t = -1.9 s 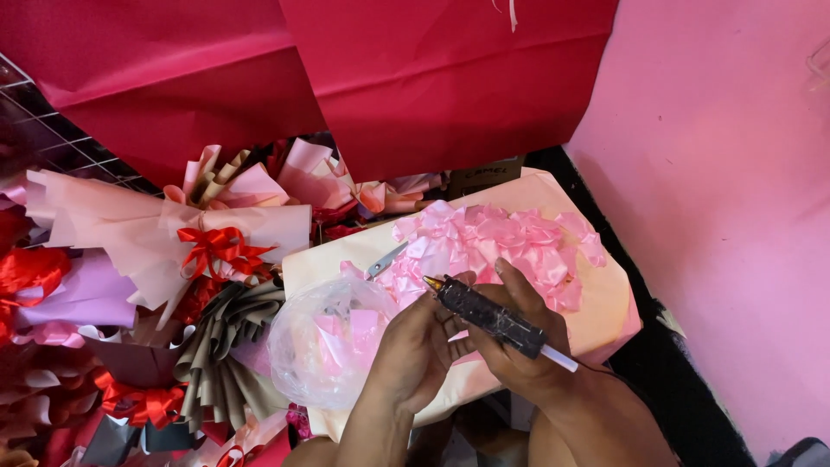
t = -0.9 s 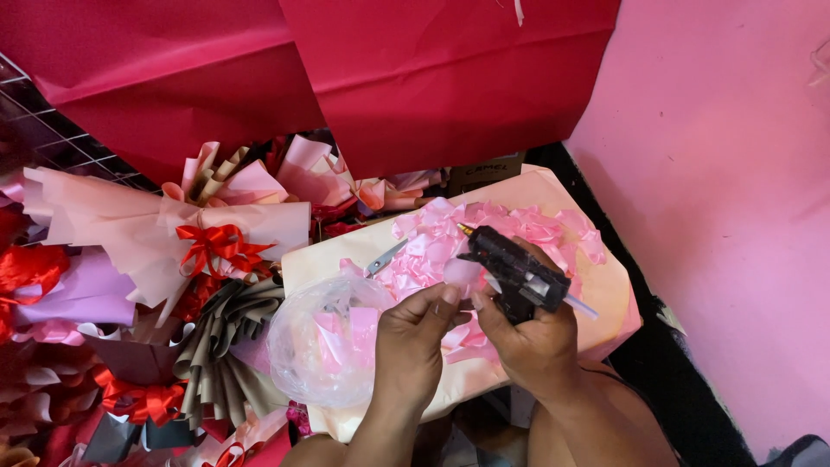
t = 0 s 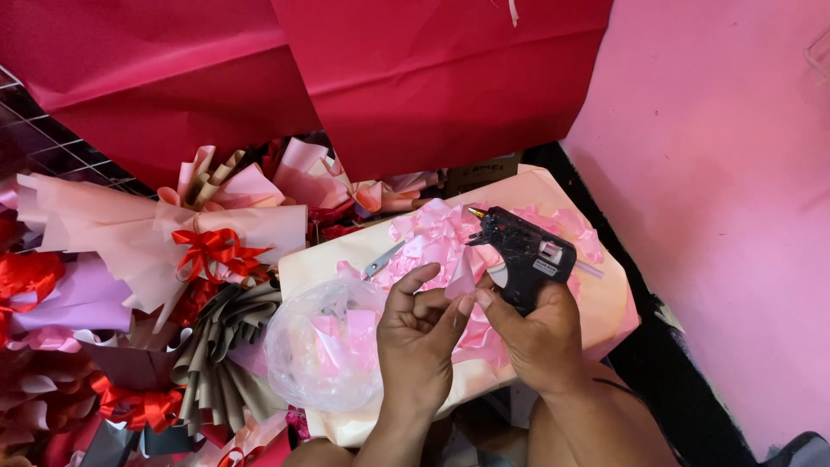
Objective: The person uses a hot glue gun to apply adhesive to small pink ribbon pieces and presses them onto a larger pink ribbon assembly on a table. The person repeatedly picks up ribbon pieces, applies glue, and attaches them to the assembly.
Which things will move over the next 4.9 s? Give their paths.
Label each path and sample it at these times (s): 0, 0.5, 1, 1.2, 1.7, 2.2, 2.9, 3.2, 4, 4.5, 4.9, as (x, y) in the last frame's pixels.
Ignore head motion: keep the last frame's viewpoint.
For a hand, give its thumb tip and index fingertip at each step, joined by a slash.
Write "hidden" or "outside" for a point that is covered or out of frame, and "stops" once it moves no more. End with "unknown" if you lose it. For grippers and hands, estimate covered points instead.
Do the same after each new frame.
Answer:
black hot glue gun: (527, 252) (555, 227) (551, 223) (540, 225) (531, 226) (568, 216) (536, 228) (533, 216) (567, 210) (562, 212) (533, 221)
small pink ribbon piece: (463, 278) (499, 251) hidden hidden hidden hidden hidden hidden hidden hidden hidden
small pink ribbon piece: hidden hidden hidden hidden hidden hidden hidden hidden hidden (349, 315) (385, 305)
left hand: (468, 302)/(438, 269) (443, 299)/(413, 244) (406, 282)/(425, 283) (407, 280)/(410, 297) (405, 274)/(415, 282) (434, 280)/(448, 256) (462, 236)/(475, 222) (538, 307)/(517, 253) (349, 321)/(348, 328) (341, 302)/(333, 290) (372, 290)/(377, 281)
right hand: (482, 292)/(484, 283) (513, 269)/(525, 258) (516, 261)/(521, 255) (507, 262)/(514, 254) (502, 264)/(509, 254) (569, 227)/(549, 205) (531, 249)/(531, 254) (531, 241)/(524, 252) (544, 230)/(546, 236) (541, 233)/(539, 234) (504, 250)/(516, 247)

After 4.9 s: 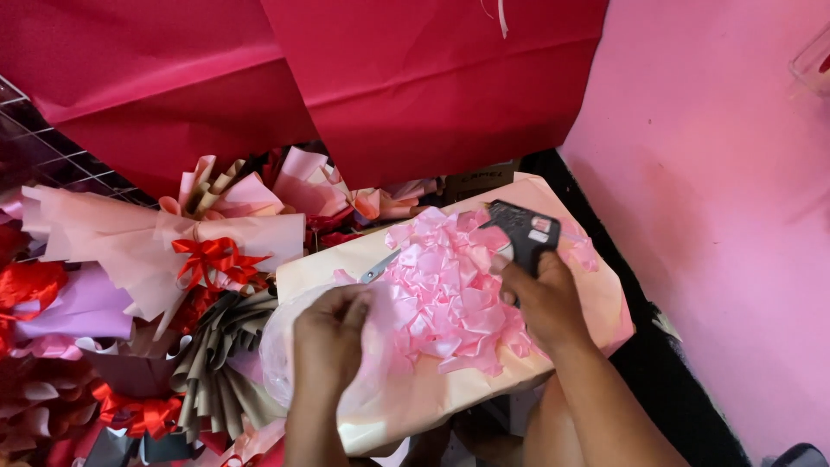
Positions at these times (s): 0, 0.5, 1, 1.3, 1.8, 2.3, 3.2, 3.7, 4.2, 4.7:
black hot glue gun: (524, 232) (496, 248) (468, 273) (480, 263) (466, 288) (465, 299) (487, 258) (486, 259) (514, 243) (513, 244)
small pink ribbon piece: (377, 315) (451, 302) (430, 293) (411, 279) (380, 268) (400, 270) (419, 274) (430, 275) (469, 304) (464, 306)
left hand: (365, 300)/(370, 291) (446, 304)/(438, 273) (425, 297)/(413, 264) (411, 288)/(420, 281) (385, 275)/(402, 305) (415, 286)/(417, 323) (439, 292)/(439, 318) (414, 281)/(433, 286) (451, 316)/(460, 320) (457, 301)/(466, 311)
right hand: (495, 261)/(507, 258) (470, 280)/(481, 283) (467, 298)/(455, 299) (478, 289)/(461, 265) (467, 314)/(460, 298) (451, 323)/(467, 255) (456, 303)/(459, 292) (462, 295)/(464, 285) (487, 291)/(491, 265) (480, 289)/(487, 277)

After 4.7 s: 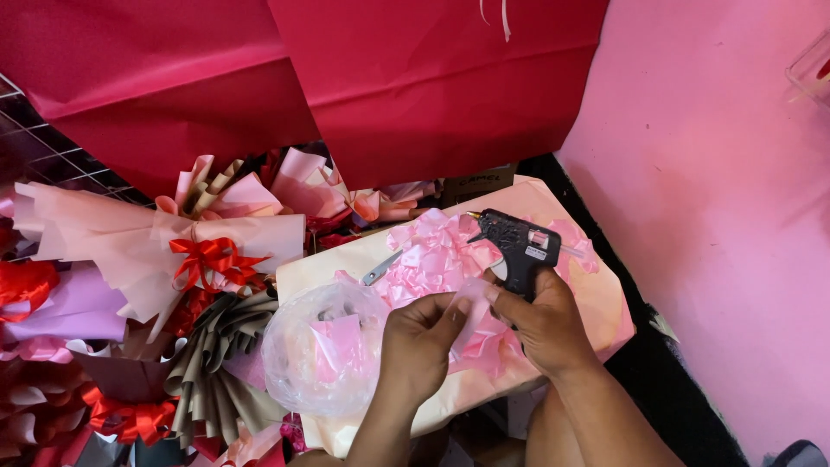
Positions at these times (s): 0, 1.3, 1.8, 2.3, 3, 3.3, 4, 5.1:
black hot glue gun: (520, 244) (518, 245) (503, 254) (477, 280) (472, 293) (502, 263) (518, 256) (515, 254)
small pink ribbon piece: (472, 305) (456, 308) (462, 305) (408, 279) (400, 278) (406, 277) (472, 326) (474, 314)
left hand: (466, 300)/(474, 310) (461, 300)/(465, 309) (456, 301)/(467, 316) (403, 277)/(425, 287) (389, 273)/(407, 287) (398, 275)/(416, 285) (464, 304)/(480, 312) (472, 316)/(483, 297)
right hand: (488, 288)/(494, 276) (489, 285)/(485, 273) (478, 293)/(488, 296) (477, 310)/(467, 305) (471, 324)/(459, 295) (496, 289)/(482, 273) (486, 300)/(486, 293) (493, 288)/(496, 282)

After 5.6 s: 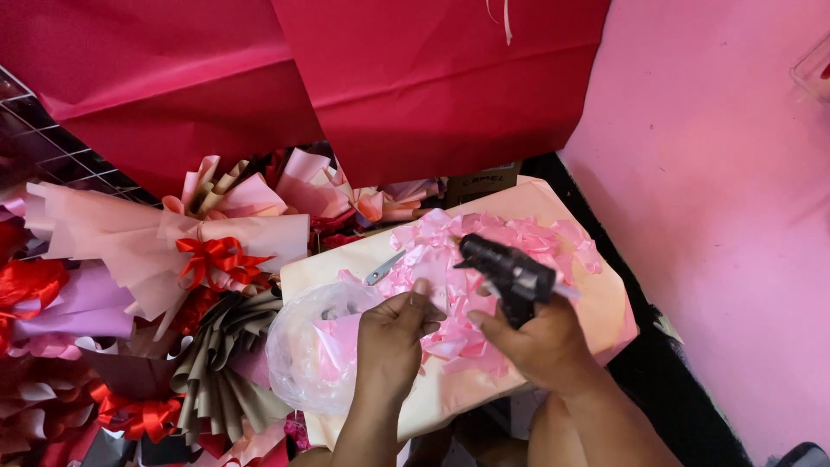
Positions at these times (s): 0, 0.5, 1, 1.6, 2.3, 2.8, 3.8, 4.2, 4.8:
black hot glue gun: (508, 272) (491, 282) (496, 276) (524, 260) (529, 253) (502, 255) (499, 274) (527, 244) (506, 260)
small pink ribbon piece: (429, 278) (447, 289) (441, 280) (459, 281) (470, 282) (450, 287) (435, 287) (480, 319) (478, 332)
left hand: (423, 282)/(444, 311) (443, 286)/(456, 311) (449, 292)/(457, 306) (477, 310)/(465, 325) (478, 305)/(481, 322) (438, 285)/(446, 283) (419, 285)/(428, 280) (460, 313)/(467, 315) (471, 321)/(476, 328)
right hand: (477, 319)/(486, 301) (467, 311)/(496, 253) (470, 308)/(482, 269) (479, 299)/(492, 297) (489, 295)/(492, 290) (478, 299)/(487, 290) (501, 303)/(483, 298) (517, 275)/(505, 261) (487, 305)/(504, 311)

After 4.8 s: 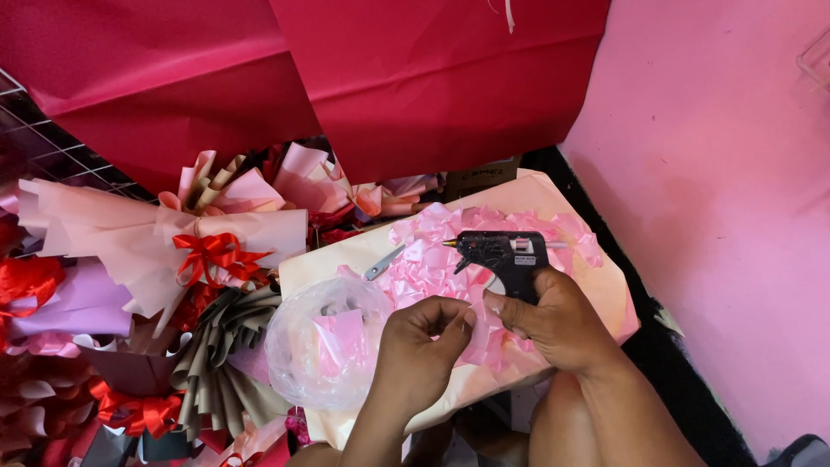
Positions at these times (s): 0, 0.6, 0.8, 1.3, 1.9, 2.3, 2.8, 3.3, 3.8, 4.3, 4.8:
black hot glue gun: (506, 254) (510, 254) (510, 253) (519, 241) (560, 224) (507, 243) (520, 238) (513, 241) (515, 242) (590, 222) (483, 266)
small pink ribbon piece: (477, 327) (466, 314) (467, 314) (485, 304) (485, 304) hidden hidden hidden hidden hidden hidden
left hand: (470, 315)/(475, 323) (479, 312)/(473, 325) (482, 311)/(482, 320) (456, 300)/(438, 293) (440, 286)/(430, 270) (450, 286)/(440, 269) (445, 286)/(441, 262) (455, 286)/(467, 273) (465, 288)/(477, 272) (469, 283)/(463, 256) (425, 287)/(425, 276)
right hand: (486, 299)/(504, 305) (489, 301)/(485, 290) (491, 303)/(484, 283) (500, 278)/(514, 289) (539, 235)/(537, 247) (490, 285)/(498, 278) (496, 275)/(507, 266) (495, 271)/(511, 270) (505, 270)/(511, 268) (566, 235)/(579, 238) (484, 302)/(480, 295)

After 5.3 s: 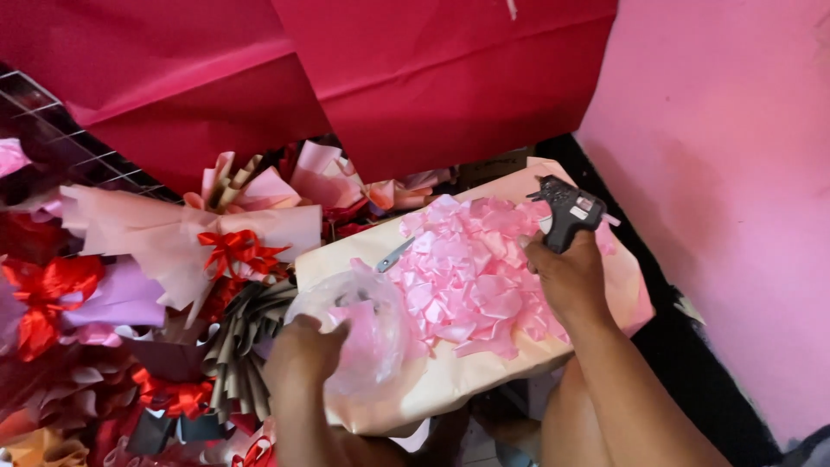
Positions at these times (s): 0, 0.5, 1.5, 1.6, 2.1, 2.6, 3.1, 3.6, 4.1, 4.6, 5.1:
black hot glue gun: (568, 209) (565, 210) (591, 205) (585, 205) (578, 207) (490, 240) (472, 252) (515, 230) (469, 267) (477, 252) (469, 275)
small pink ribbon piece: hidden hidden hidden hidden (347, 323) (432, 338) (450, 310) (466, 305) (430, 289) (430, 285) (393, 267)
left hand: (349, 318)/(318, 328) (342, 316)/(337, 323) (338, 333)/(324, 326) (358, 341)/(324, 326) (326, 314)/(333, 310) (452, 304)/(400, 262) (474, 316)/(415, 264) (458, 301)/(448, 275) (425, 287)/(419, 266) (430, 285)/(425, 265) (388, 275)/(406, 284)
right hand: (525, 242)/(539, 241) (531, 233)/(540, 237) (558, 222)/(563, 226) (555, 223)/(559, 227) (549, 223)/(552, 228) (458, 292)/(475, 268) (460, 299)/(472, 271) (489, 261)/(497, 262) (474, 280)/(467, 286) (476, 271)/(462, 270) (475, 295)/(469, 294)

